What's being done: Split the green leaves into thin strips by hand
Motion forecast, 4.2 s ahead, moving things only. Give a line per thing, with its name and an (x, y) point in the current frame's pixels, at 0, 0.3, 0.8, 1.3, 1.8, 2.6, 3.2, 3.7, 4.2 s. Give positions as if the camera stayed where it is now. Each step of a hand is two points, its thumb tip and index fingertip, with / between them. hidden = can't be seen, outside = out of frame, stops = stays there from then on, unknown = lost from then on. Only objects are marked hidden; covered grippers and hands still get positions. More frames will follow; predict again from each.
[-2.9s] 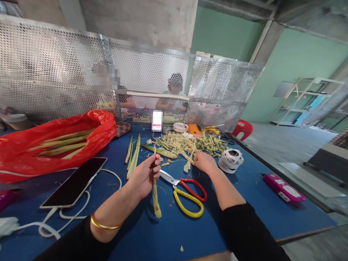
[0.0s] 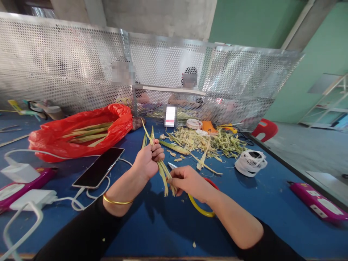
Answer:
bunch of pale green leaves: (160, 165) (159, 163) (158, 161) (177, 148) (178, 149) (169, 147) (169, 148) (170, 152) hidden
scissors with red and yellow handles: (197, 194) (197, 194) (197, 194) (197, 194) (197, 194) (206, 187) (213, 181) (212, 182) (208, 185)
left hand: (158, 145)/(155, 142) (156, 141)/(152, 138) (154, 139)/(152, 137) (173, 144)/(175, 146) (183, 154)/(182, 160) (174, 145)/(173, 150) (175, 147)/(174, 149) (176, 153)/(179, 155) unknown
right hand: (168, 182)/(168, 186) (165, 181)/(165, 187) (166, 172)/(169, 185) (189, 155)/(189, 164) (197, 151)/(198, 158) (205, 194)/(199, 170) (204, 185)/(199, 167) (198, 176)/(195, 168) (199, 184)/(198, 170)

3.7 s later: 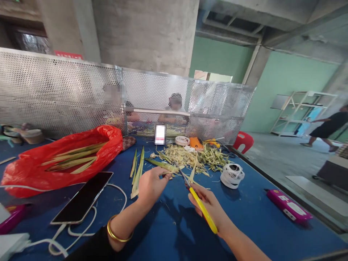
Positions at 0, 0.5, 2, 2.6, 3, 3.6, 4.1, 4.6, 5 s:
bunch of pale green leaves: (162, 173) hidden (151, 191) (158, 188) (153, 184) (150, 185) (151, 185) (158, 192) (158, 192)
pale leaf with thin stem: hidden hidden (182, 156) (172, 167) hidden hidden hidden hidden hidden
scissors with red and yellow handles: (198, 199) (196, 203) (192, 216) stops
right hand: (187, 195)/(185, 187) (191, 203)/(189, 189) (210, 159)/(209, 153) (188, 179)/(182, 172) (165, 202)/(159, 201) (160, 204)/(161, 209) (173, 177)/(164, 199) (158, 198)/(153, 207) (156, 203)/(156, 211)

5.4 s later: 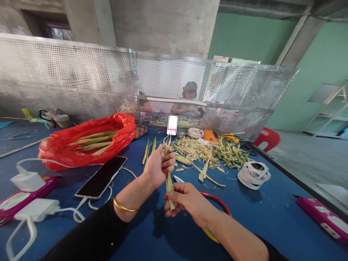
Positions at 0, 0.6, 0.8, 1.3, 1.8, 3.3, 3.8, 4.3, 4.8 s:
bunch of pale green leaves: (169, 178) (169, 176) (167, 177) (170, 183) (175, 187) (169, 192) (176, 192) (184, 188) (189, 183)
narrow pale leaf strip: (210, 178) (210, 178) (205, 172) (204, 168) (185, 194) hidden hidden hidden hidden
left hand: (166, 144)/(170, 150) (168, 145)/(169, 150) (167, 148)/(167, 152) (169, 153)/(170, 157) (172, 157)/(175, 159) (179, 154)/(180, 161) (194, 163)/(194, 176) (202, 164)/(199, 176) (209, 161)/(208, 171)
right hand: (165, 192)/(166, 199) (176, 180)/(175, 183) (202, 165)/(202, 167) (203, 162)/(202, 166) (178, 178)/(184, 185) (190, 167)/(190, 169) (195, 163)/(197, 169) (198, 163)/(199, 167) (207, 156)/(207, 162)

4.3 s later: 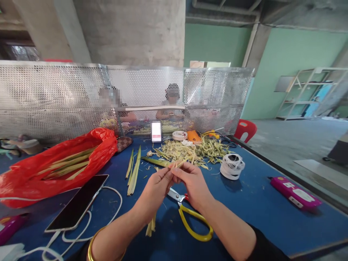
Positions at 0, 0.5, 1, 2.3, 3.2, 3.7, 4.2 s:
bunch of pale green leaves: (160, 197) (166, 191) (165, 189) (152, 177) (161, 204) (166, 212) (162, 201)
white spool of thin tie wire: (232, 166) (232, 166) (232, 166) (232, 166) (232, 166) (232, 166) (216, 169)
piece of thin tie wire: hidden hidden hidden hidden (192, 167) (186, 182) (185, 169)
left hand: (177, 169)/(176, 181) (184, 164)/(185, 174) (175, 163)/(178, 168) (151, 154)/(151, 154) (175, 171)/(175, 173) (182, 179)/(182, 183) (171, 171)/(171, 172)
right hand: (173, 168)/(175, 172) (181, 160)/(182, 166) (187, 154)/(182, 158) (158, 194)/(160, 205) (211, 169)/(209, 170) (184, 202)/(181, 198) (212, 165)/(217, 158)

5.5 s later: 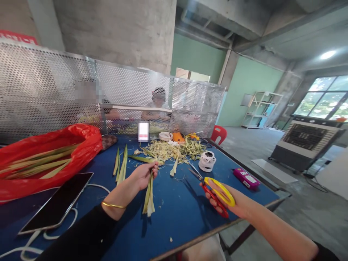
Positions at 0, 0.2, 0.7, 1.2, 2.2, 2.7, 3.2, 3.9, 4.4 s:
bunch of pale green leaves: (150, 190) (149, 191) (143, 187) (139, 183) (148, 178) (152, 172) (143, 176) (156, 179) (146, 171)
scissors with red and yellow handles: (211, 188) (200, 179) (198, 184) (194, 183) stops
piece of thin tie wire: (171, 165) (170, 164) (163, 166) (157, 176) (155, 183) (158, 174) (157, 171) (165, 171) (157, 171)
left hand: (157, 163)/(157, 163) (157, 163)/(157, 164) (155, 160)/(155, 162) (160, 158)/(158, 166) (161, 171)/(161, 175) (159, 164)/(161, 168) (154, 163)/(154, 165) (159, 177)/(163, 181) (153, 170)/(156, 174)
right hand: (207, 180)/(203, 186) (195, 170)/(195, 178) (195, 184)/(195, 181) (158, 169)/(156, 169) (166, 163)/(165, 168) (163, 164)/(165, 169) (161, 174)/(159, 178) (167, 158)/(170, 164) (161, 171)/(162, 178)

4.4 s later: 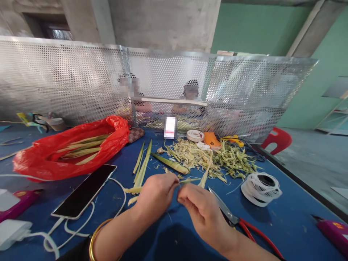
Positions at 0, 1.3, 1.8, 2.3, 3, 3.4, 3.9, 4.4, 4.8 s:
bunch of pale green leaves: (163, 186) (177, 199) (169, 185) (160, 189) (159, 216) (163, 241) (173, 233) (173, 237) (173, 240)
piece of thin tie wire: (177, 188) (184, 194) (178, 187) (178, 185) (182, 207) (178, 208) (182, 203) stops
left hand: (173, 184)/(177, 190) (184, 198)/(183, 201) (175, 182)/(178, 187) (174, 183)/(176, 189) (176, 208)/(177, 212) (171, 207)/(173, 214) (182, 197)/(177, 204) (182, 211)/(183, 208) (185, 212)/(182, 215)
right hand: (183, 196)/(184, 208) (189, 185)/(191, 190) (183, 193)/(183, 202) (184, 188)/(185, 196) (188, 213)/(185, 218) (191, 219)/(189, 228) (191, 217)/(191, 227) (188, 208)/(190, 215) (191, 194)/(186, 188)

